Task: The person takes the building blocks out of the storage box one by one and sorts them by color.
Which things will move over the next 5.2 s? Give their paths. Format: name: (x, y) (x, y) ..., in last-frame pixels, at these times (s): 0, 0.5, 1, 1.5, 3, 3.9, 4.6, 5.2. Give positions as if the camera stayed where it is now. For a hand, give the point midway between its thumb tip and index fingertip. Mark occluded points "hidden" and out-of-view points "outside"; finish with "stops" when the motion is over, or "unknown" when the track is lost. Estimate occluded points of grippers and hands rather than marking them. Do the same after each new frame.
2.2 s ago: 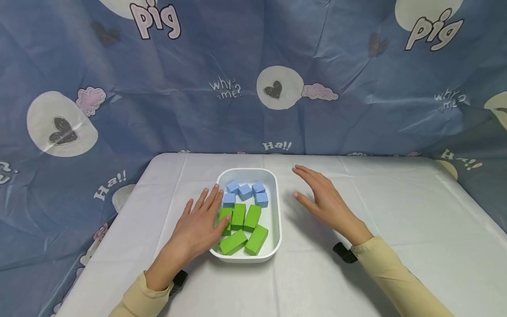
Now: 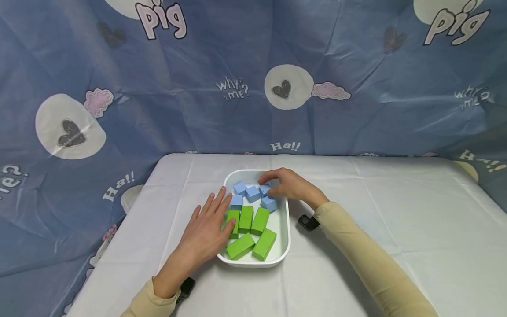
light blue cube block: (265, 190) (264, 192) (263, 190) (266, 186) (279, 176) (305, 179) (307, 189) (307, 191)
right hand: (258, 189) (257, 190) (256, 188) (259, 184) (274, 173) (300, 176) (301, 185) (302, 190)

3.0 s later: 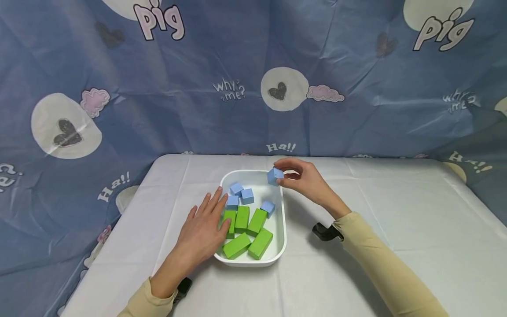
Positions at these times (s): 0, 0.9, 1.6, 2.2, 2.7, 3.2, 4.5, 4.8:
light blue cube block: (275, 176) (301, 179) (303, 189) stops
right hand: (270, 173) (296, 176) (297, 185) (297, 190) (299, 186) (292, 180) (263, 203) (261, 207)

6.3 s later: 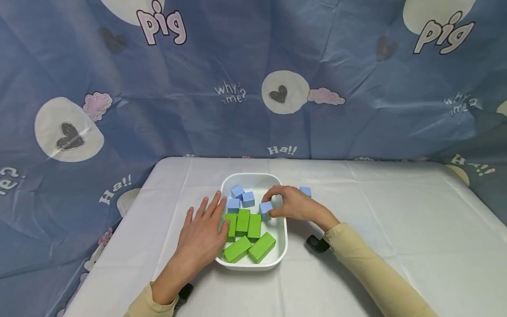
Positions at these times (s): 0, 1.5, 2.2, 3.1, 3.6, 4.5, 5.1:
light blue cube block: (266, 210) (280, 193) (305, 186) (317, 184) (321, 188) (325, 194) (325, 196)
right hand: (261, 210) (277, 194) (301, 186) (313, 185) (316, 188) (321, 193) (325, 185)

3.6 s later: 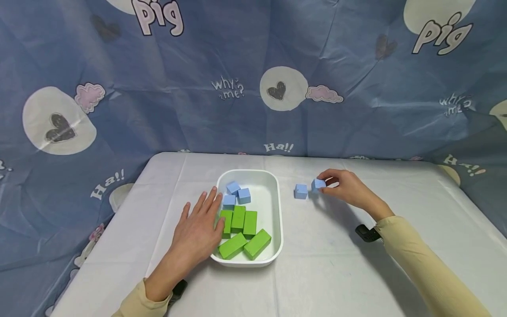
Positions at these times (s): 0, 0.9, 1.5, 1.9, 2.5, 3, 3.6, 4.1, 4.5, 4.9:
right hand: (313, 186) (317, 191) (321, 183) (312, 177) (283, 173) (256, 181) (238, 187) (236, 190) stops

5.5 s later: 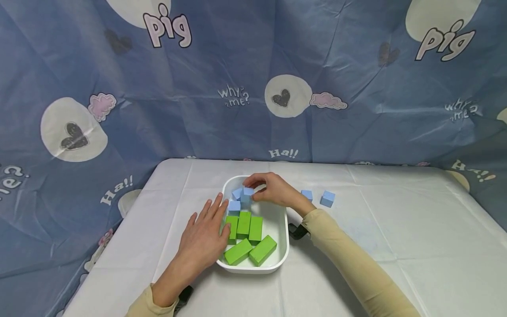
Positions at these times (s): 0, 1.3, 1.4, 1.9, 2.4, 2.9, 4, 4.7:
light blue cube block: (247, 195) (264, 186) (267, 186) (292, 184) (317, 182) (341, 188) (351, 201) (350, 200)
right hand: (242, 191) (262, 185) (266, 184) (290, 183) (315, 182) (338, 188) (349, 201) (351, 198)

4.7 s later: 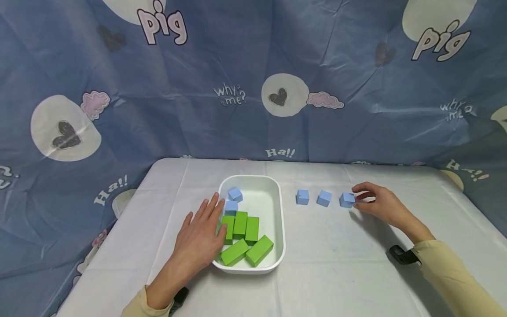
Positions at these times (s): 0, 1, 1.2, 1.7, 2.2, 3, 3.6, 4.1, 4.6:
right hand: (347, 197) (299, 184) (291, 182) (274, 181) (252, 182) (234, 188) (231, 189) (231, 197) (233, 199)

